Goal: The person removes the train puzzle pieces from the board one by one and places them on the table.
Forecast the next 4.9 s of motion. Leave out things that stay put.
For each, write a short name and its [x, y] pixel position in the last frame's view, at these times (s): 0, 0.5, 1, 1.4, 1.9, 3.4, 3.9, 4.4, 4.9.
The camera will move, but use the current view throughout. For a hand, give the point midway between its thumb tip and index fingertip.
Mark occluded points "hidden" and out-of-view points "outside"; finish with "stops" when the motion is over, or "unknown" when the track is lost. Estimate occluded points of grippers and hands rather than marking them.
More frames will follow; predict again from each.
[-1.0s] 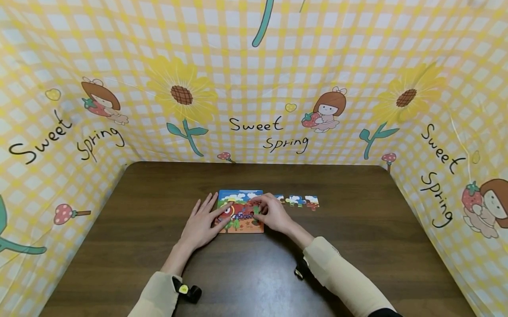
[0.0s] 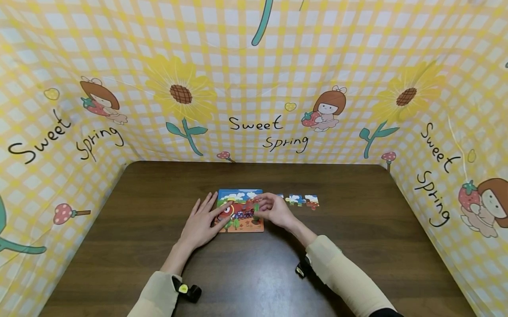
red and green puzzle piece: [253, 207] [256, 205] [280, 209] [294, 213] [312, 216] stops
right hand: [246, 206] [251, 203] [274, 207] [289, 210] [306, 214] [304, 208] [280, 203] [248, 206] [236, 206]

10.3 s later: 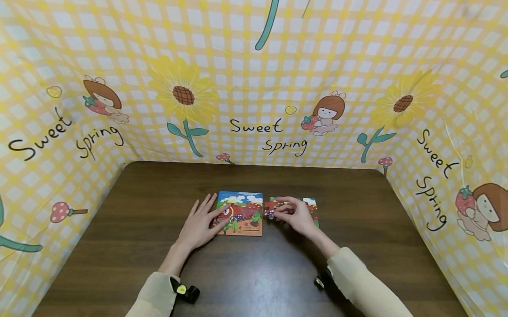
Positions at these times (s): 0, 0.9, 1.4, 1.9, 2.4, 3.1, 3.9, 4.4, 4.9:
red puzzle piece with train wheels: [271, 210] [293, 220] stops
right hand: [267, 206] [287, 217] [286, 218] [288, 218] [285, 207] [235, 205] [226, 205] [228, 204] [224, 204]

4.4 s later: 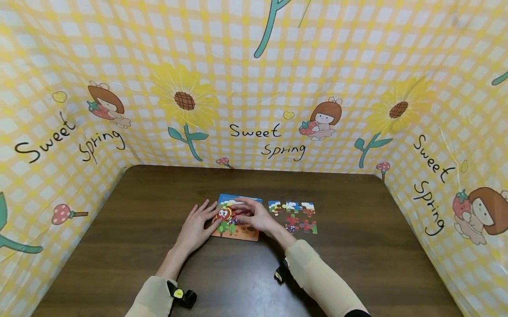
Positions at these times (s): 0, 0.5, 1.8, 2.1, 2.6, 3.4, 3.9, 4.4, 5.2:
puzzle piece with train face: [225, 214] [223, 213] [224, 214] [224, 214] [222, 211] [224, 209] [229, 209] [266, 216] [274, 223]
right hand: [227, 207] [223, 207] [222, 208] [220, 210] [219, 210] [220, 209] [231, 205] [259, 215] [268, 223]

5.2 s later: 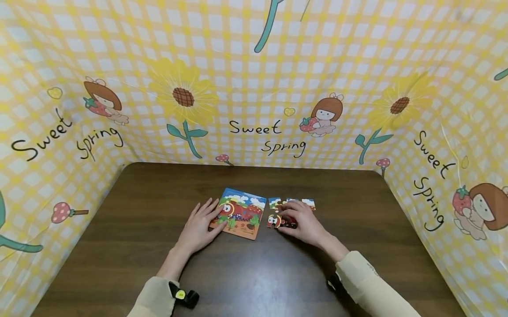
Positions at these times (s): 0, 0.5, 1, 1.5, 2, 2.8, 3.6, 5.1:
orange corner puzzle piece: [249, 231] [249, 231] [249, 231] [248, 230] [248, 231] [246, 231] [245, 233] [308, 240]
right hand: [269, 220] [269, 217] [242, 225] [236, 230] [237, 227] [235, 222] [236, 229] [298, 236]

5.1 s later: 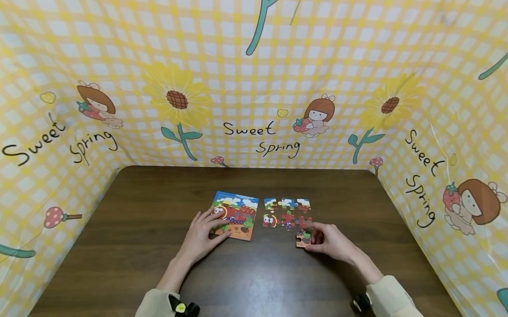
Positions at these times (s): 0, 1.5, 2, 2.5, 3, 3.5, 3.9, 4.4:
left hand: [222, 227] [216, 221] [215, 218] [215, 219] [217, 221] stops
right hand: [294, 236] [265, 216] [231, 220] [229, 222] stops

